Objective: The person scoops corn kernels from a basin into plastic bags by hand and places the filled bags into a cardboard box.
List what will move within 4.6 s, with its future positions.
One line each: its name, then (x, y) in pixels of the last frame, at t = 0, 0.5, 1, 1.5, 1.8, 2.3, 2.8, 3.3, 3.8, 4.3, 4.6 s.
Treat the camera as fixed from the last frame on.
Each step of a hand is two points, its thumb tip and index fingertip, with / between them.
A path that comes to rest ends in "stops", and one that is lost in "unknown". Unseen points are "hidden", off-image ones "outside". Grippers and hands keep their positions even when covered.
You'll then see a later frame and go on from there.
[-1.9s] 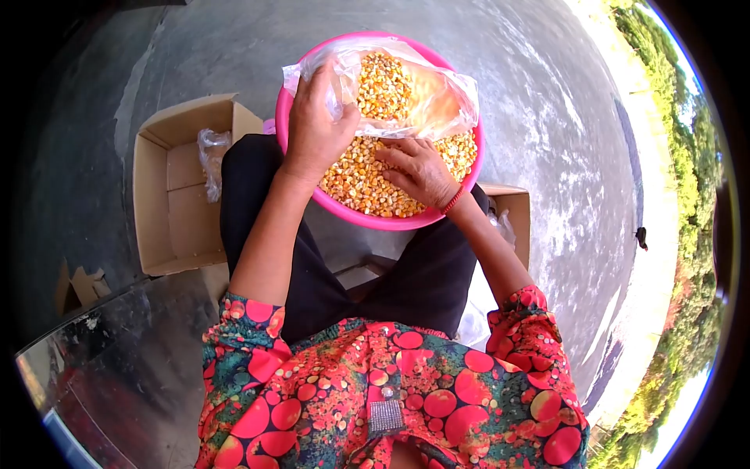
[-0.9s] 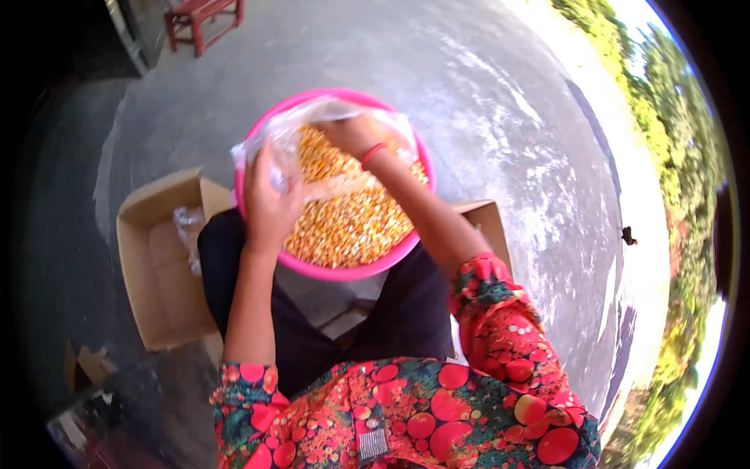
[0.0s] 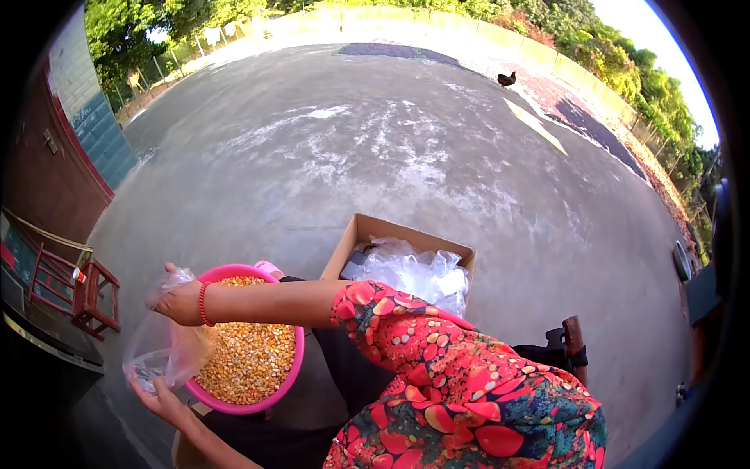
clear plastic bag: (170, 338) (205, 349) (193, 346) (197, 347) (203, 342) (198, 348) (197, 348) (196, 357) (194, 359) (149, 383) (180, 399)
left hand: (156, 378)/(136, 364) (201, 378)/(177, 367) (208, 379)/(175, 367) (200, 378)/(170, 371) (202, 375)/(174, 366) (193, 378)/(175, 367) (194, 377)/(172, 368) (189, 382)/(172, 374) (171, 395)/(165, 381) (106, 364)/(89, 352) (143, 358)/(104, 349)
right hand: (168, 310)/(161, 308) (221, 335)/(188, 318) (206, 319)/(174, 309) (200, 278)/(196, 282) (244, 307)/(237, 297) (231, 310)/(226, 303) (138, 312)/(148, 326) (189, 363)/(184, 363) (199, 306)/(191, 313) (124, 317)/(106, 292) (159, 310)/(154, 309)

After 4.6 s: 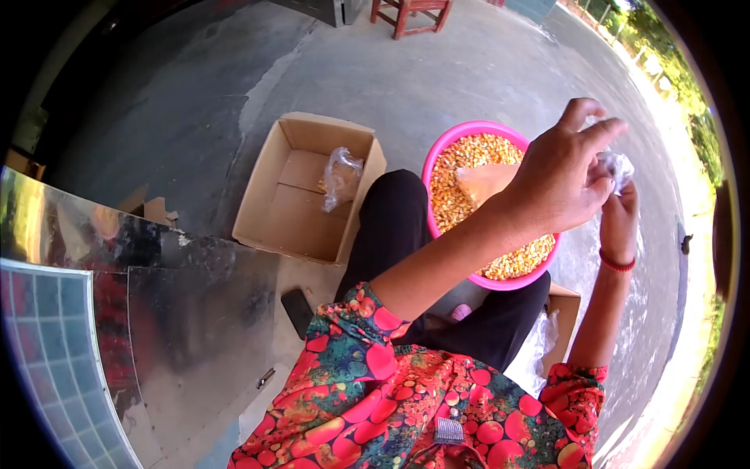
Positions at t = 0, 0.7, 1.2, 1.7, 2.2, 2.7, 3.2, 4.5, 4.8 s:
clear plastic bag: (498, 182) (392, 118) (296, 207) (308, 151) (309, 151) (336, 151) (325, 168) hidden hidden
clear plastic bag: hidden hidden hidden hidden hidden hidden hidden (596, 345) (597, 283)
left hand: (607, 183)/(619, 126) (381, 52)/(395, 69) (289, 193)/(281, 194) (317, 145)/(318, 149) (315, 130)/(312, 133) (358, 155)/(363, 135) (344, 183)/(346, 177) (560, 239)/(558, 227) (581, 264)/(579, 223)
right hand: (602, 174)/(594, 161) (562, 104)/(555, 66) (564, 167)/(554, 162) (561, 172)/(552, 169) (555, 201)/(549, 198) (564, 224)/(557, 223) (563, 240)/(558, 237) (598, 347)/(598, 349) (545, 289)/(552, 284)

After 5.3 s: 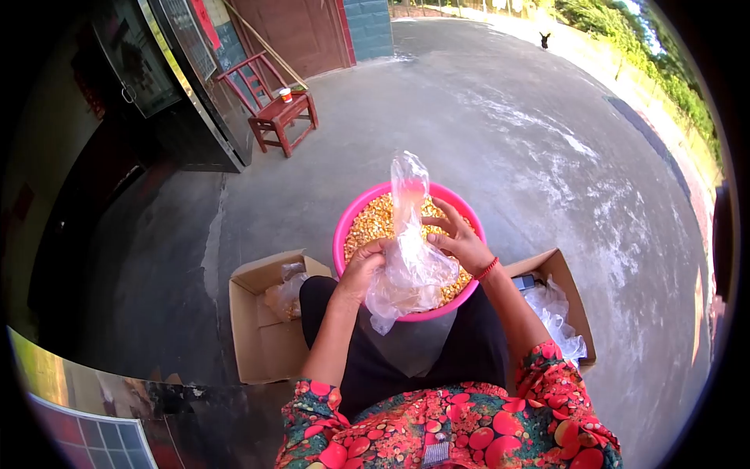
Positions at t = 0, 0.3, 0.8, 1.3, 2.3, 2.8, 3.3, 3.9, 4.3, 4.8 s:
clear plastic bag: (408, 258) (410, 243) (392, 250) (384, 224) (394, 246) (391, 248) (408, 256) (397, 249) (376, 212) (390, 223)
left hand: (386, 260)/(396, 244) (383, 272)/(398, 258) (355, 223)/(351, 217) (345, 237)/(341, 230) (352, 239)/(362, 242) (359, 271)/(360, 243) (376, 267)/(370, 260) (342, 252)/(350, 254) (333, 221)/(348, 213) (358, 232)/(367, 223)
right hand: (432, 231)/(432, 209) (410, 199)/(402, 200) (384, 238)/(380, 217) (431, 239)/(419, 228) (394, 296)/(385, 287) (423, 266)/(420, 247) (429, 215)/(425, 221) (446, 213)/(436, 210) (443, 228)/(447, 215) (414, 247)/(415, 241)

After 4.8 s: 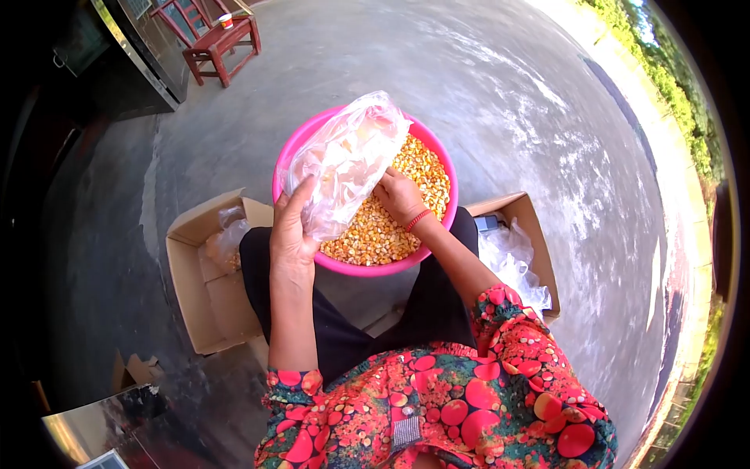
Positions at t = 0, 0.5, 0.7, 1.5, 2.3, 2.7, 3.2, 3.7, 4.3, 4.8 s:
clear plastic bag: (347, 162) (355, 163) (364, 167) (351, 207) (368, 211) (367, 211) (383, 211) (373, 214) (367, 211) (376, 209)
left hand: (304, 176)/(315, 161) (320, 177)/(337, 178) (326, 173)/(340, 167) (283, 202)/(286, 171) (334, 221)/(355, 204) (335, 200)/(328, 172) (350, 213)/(357, 181) (346, 204)/(352, 180) (328, 201)/(324, 171) (346, 222)/(359, 192)
right hand: (373, 187)/(374, 179) (415, 99)/(404, 108) (361, 134)/(354, 142) (390, 214)/(357, 168) (380, 163)/(375, 158) (354, 193)/(351, 179) (353, 132)/(347, 126) (349, 146)/(352, 144) (340, 182)/(334, 187) (372, 133)/(369, 126)

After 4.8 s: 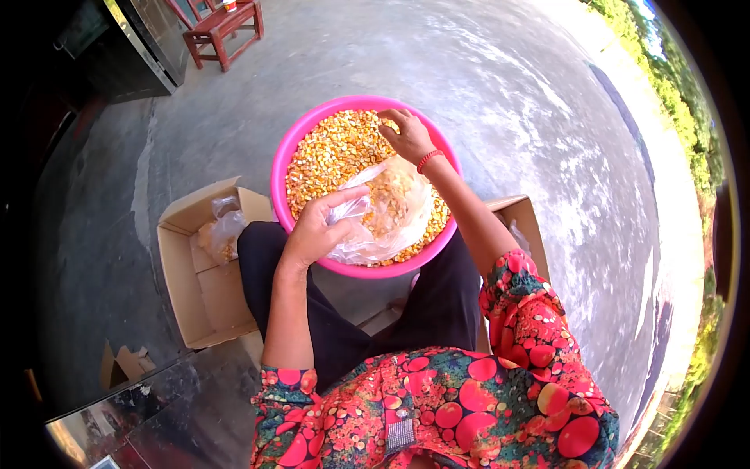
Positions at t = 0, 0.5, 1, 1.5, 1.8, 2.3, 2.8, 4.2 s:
clear plastic bag: (383, 211) (371, 215) (363, 215) (365, 194) (355, 203) (365, 197) (370, 201) (358, 204)
left hand: (351, 223)/(367, 192) (344, 205)/(343, 176) (325, 211)/(322, 165) (320, 215)/(321, 168) (304, 197)/(297, 177) (321, 197)/(321, 183) (329, 199)/(327, 188) (314, 191)/(290, 160)
right hand: (380, 128)/(377, 120) (367, 149)/(371, 148) (347, 165)/(342, 179) (403, 197)/(385, 144) (399, 207)/(382, 178) (396, 165)/(393, 143) (419, 113)/(411, 118) (392, 216)/(370, 178)

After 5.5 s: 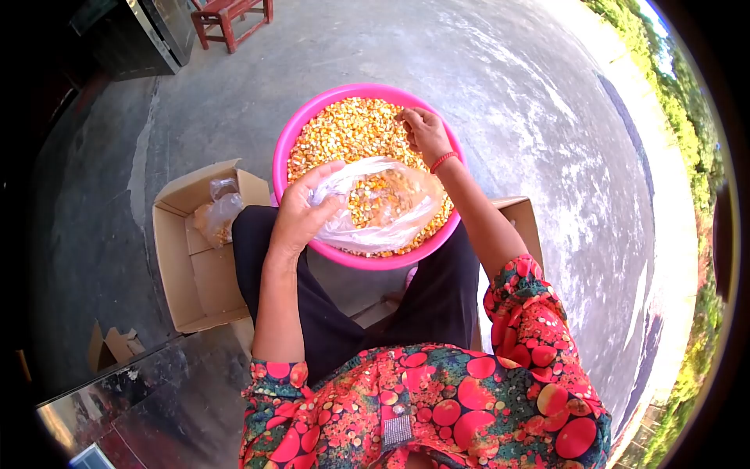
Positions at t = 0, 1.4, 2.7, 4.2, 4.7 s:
clear plastic bag: (377, 205) (374, 212) (369, 205) (361, 209) (366, 205)
left hand: (345, 198)/(345, 166) (348, 208)/(353, 175) (326, 210)/(339, 173) (319, 200)/(330, 170) (311, 207)/(327, 178)
right hand: (404, 113)/(398, 123) (356, 148)/(358, 141) (373, 106)/(371, 131) (347, 149)/(345, 167) (408, 171)/(405, 164)

